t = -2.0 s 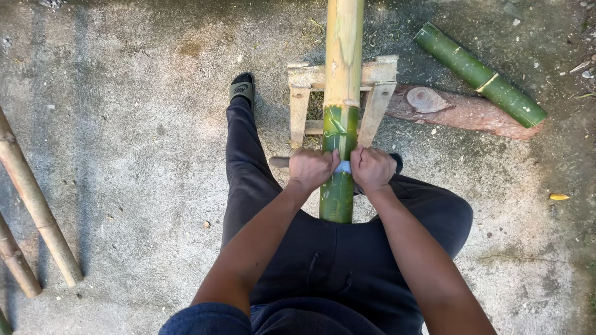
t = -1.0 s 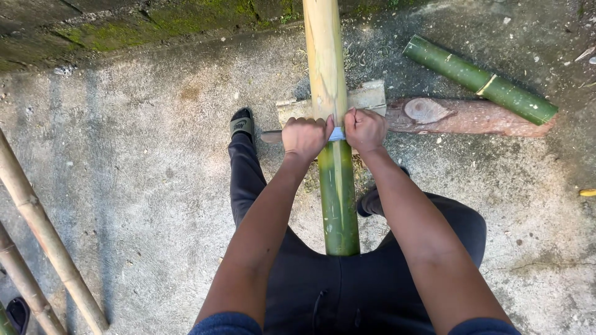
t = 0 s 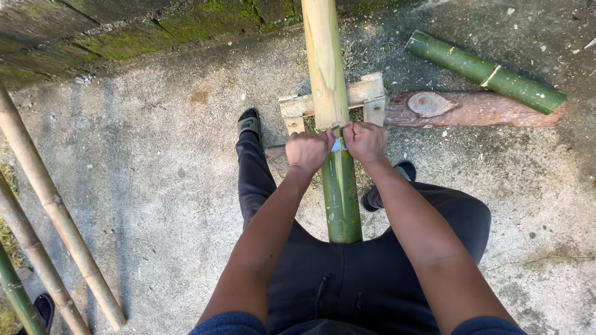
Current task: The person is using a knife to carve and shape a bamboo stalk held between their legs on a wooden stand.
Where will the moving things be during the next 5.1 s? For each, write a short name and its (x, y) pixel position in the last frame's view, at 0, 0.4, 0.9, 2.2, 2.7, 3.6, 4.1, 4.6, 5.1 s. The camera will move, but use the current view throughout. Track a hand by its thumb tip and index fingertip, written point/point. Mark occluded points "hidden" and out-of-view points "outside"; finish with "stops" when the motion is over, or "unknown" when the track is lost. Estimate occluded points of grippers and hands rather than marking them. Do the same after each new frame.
knife with wooden handle: (336, 145) (336, 147) (336, 148) (339, 151) (342, 204) (337, 182) (336, 162) (338, 200) (340, 174)
left hand: (330, 131)/(319, 149) (330, 132)/(319, 150) (332, 133)/(321, 152) (336, 135)/(324, 153) (338, 191)/(327, 204) (332, 169)/(320, 184) (332, 147)/(317, 164) (333, 188)/(321, 201) (335, 161)/(322, 177)
right hand: (348, 122)/(353, 137) (348, 124)/(353, 138) (349, 125)/(354, 139) (353, 129)/(356, 141) (355, 181)/(360, 193) (351, 161)/(357, 178) (350, 137)/(355, 155) (352, 177)/(358, 192) (356, 152)/(360, 169)

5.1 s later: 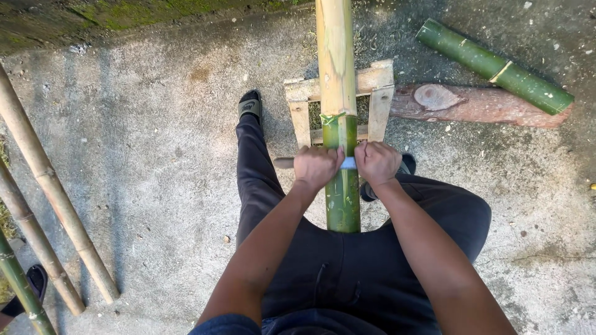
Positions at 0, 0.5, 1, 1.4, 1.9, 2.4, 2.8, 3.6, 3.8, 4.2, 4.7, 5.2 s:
knife with wooden handle: (346, 163) (345, 164) (347, 190) (346, 166) (343, 196) (342, 106) (343, 96) (343, 100) (344, 94) (344, 93) (347, 114) (347, 94)
left hand: (342, 149)/(327, 165) (341, 151)/(326, 167) (344, 177)/(329, 191) (343, 152)/(329, 166) (339, 181)/(326, 196) (346, 108)/(327, 110) (349, 104)/(326, 99) (349, 105)/(327, 104) (350, 101)/(328, 99) (352, 99)/(330, 98) (353, 118)/(332, 118) (353, 99)/(332, 98)
right hand: (363, 141)/(366, 159) (361, 141)/(366, 158) (363, 168)/(366, 183) (364, 143)/(367, 161) (355, 176)/(364, 190) (358, 107)/(367, 106) (355, 101)/(363, 93) (353, 103)/(361, 99) (354, 100)/(361, 97) (356, 97)/(362, 92) (357, 119)/(363, 114) (355, 99)/(364, 95)

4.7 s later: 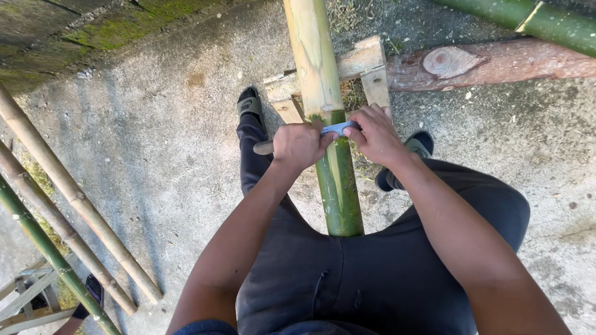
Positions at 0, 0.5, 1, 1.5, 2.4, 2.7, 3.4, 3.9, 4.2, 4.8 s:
knife with wooden handle: (332, 129) (328, 106) (327, 104) (326, 107) (326, 104) (327, 106) (327, 107) (327, 108) (326, 105) (327, 111)
left hand: (337, 135)/(315, 136) (335, 113)/(313, 113) (335, 109)/(310, 111) (334, 114)/(311, 115) (334, 109)/(311, 110) (334, 112)/(310, 113) (334, 114)/(310, 115) (333, 114)/(310, 115) (332, 112)/(311, 113) (333, 116)/(311, 119)
right hand: (344, 132)/(351, 125) (339, 110)/(349, 103) (337, 106)/(347, 99) (336, 110)/(346, 103) (337, 107)/(347, 100) (337, 108)/(347, 102) (339, 109)/(347, 102) (339, 109)/(346, 105) stops

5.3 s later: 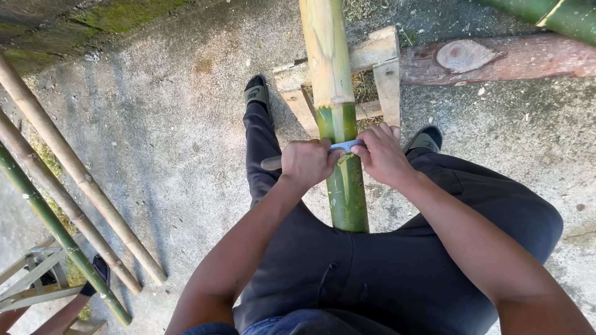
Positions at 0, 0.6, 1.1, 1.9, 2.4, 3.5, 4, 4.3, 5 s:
knife with wooden handle: (339, 147) (338, 166) (337, 89) (334, 93) (335, 92) (330, 88) (333, 105) (334, 115) (332, 110)
left hand: (343, 152)/(321, 154) (343, 173)/(323, 177) (340, 97)/(317, 98) (338, 99)/(316, 101) (339, 98)/(316, 99) (335, 94)/(311, 94) (339, 108)/(315, 108) (338, 121)/(314, 122) (338, 115)/(315, 117)
right hand: (353, 149)/(359, 141) (351, 173)/(355, 167) (351, 94)/(361, 81) (349, 96)/(356, 86) (349, 98)/(356, 88) (346, 94)/(353, 83) (348, 109)/(357, 101) (348, 120)/(357, 110) (348, 114)/(355, 105)

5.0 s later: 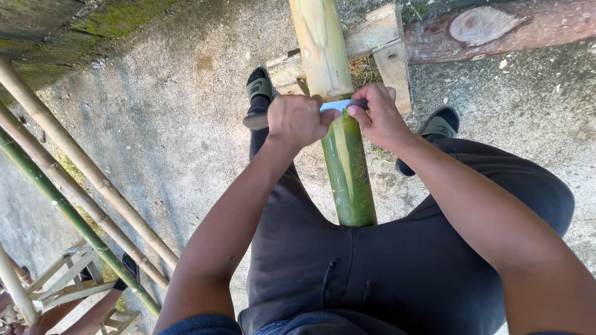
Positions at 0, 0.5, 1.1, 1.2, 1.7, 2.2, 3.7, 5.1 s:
knife with wooden handle: (332, 107) (327, 98) (330, 116) (332, 123) (326, 94) (327, 97) (337, 142) (336, 142)
left hand: (337, 113)/(314, 116) (332, 103)/(308, 110) (336, 122)/(312, 124) (336, 128)/(313, 130) (333, 100)/(307, 106) (333, 102)/(307, 108) (343, 147)/(320, 149) (341, 147)/(319, 153)
right hand: (349, 110)/(357, 99) (345, 100)/(355, 89) (349, 117)/(357, 106) (350, 124)/(357, 113) (345, 95)/(354, 85) (345, 98)/(356, 88) (353, 143)/(362, 135) (359, 143)/(363, 135)

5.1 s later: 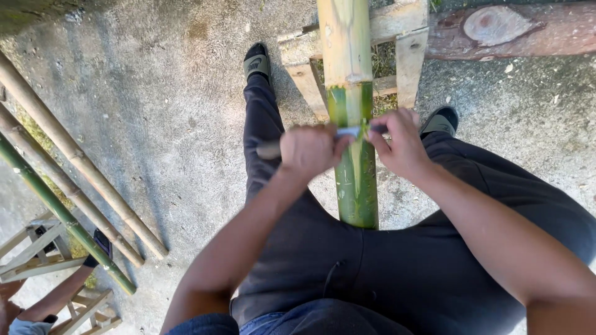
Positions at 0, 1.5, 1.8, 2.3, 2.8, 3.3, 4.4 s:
knife with wooden handle: (346, 132) (351, 173) (343, 144) (344, 144) (347, 143) (346, 145) (349, 182)
left hand: (352, 138)/(327, 142) (358, 174)/(334, 177) (353, 148)/(326, 154) (351, 150)/(326, 155) (354, 149)/(329, 151) (354, 152)/(327, 156) (353, 186)/(332, 187)
right hand: (368, 134)/(374, 127) (371, 174)/(377, 164) (365, 143)/(373, 138) (368, 144)/(373, 138) (368, 145)/(376, 137) (366, 149)/(373, 141) (370, 180)/(374, 171)

